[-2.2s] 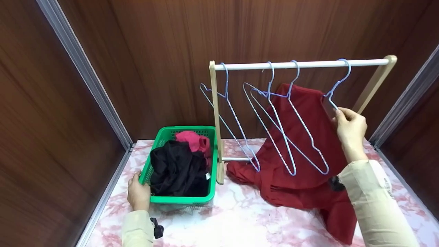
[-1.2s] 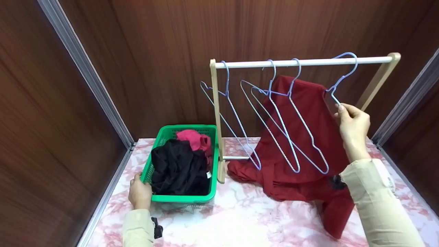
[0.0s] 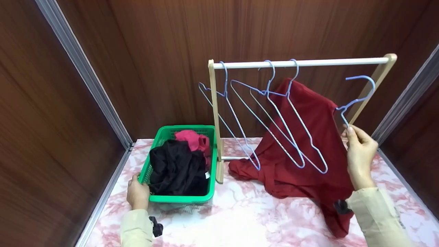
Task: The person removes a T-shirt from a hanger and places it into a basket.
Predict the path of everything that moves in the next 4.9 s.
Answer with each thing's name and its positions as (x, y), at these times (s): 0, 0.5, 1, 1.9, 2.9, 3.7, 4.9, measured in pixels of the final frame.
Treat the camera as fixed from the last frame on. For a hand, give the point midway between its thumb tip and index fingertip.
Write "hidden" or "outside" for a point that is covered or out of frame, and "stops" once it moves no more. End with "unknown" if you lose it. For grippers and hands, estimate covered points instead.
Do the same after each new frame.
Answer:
dark red T-shirt: (309, 151) (305, 161) (298, 168) (294, 179) (297, 185) (299, 188) (303, 190)
light blue wire hanger: (343, 121) (338, 141) (324, 157) (316, 169) (317, 168) (321, 170) (324, 167)
left hand: (144, 176) (144, 175) (161, 153) (263, 163) (269, 161) (241, 155) (249, 154)
right hand: (349, 125) (345, 145) (339, 159) (325, 176) (329, 176) (341, 176) (343, 174)

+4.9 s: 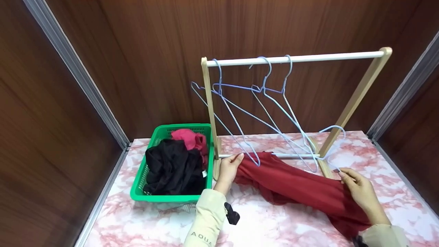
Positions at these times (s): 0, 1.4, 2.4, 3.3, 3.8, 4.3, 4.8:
dark red T-shirt: (300, 187) (303, 189) (295, 184) (285, 191) (286, 195) (278, 199) (269, 199)
light blue wire hanger: (321, 163) (329, 164) (316, 148) (306, 136) (317, 133) (328, 134) (334, 139)
left hand: (246, 152) (235, 155) (255, 163) (292, 187) (283, 187) (270, 185) (264, 188)
right hand: (340, 169) (350, 177) (333, 155) (317, 151) (326, 141) (335, 132) (346, 135)

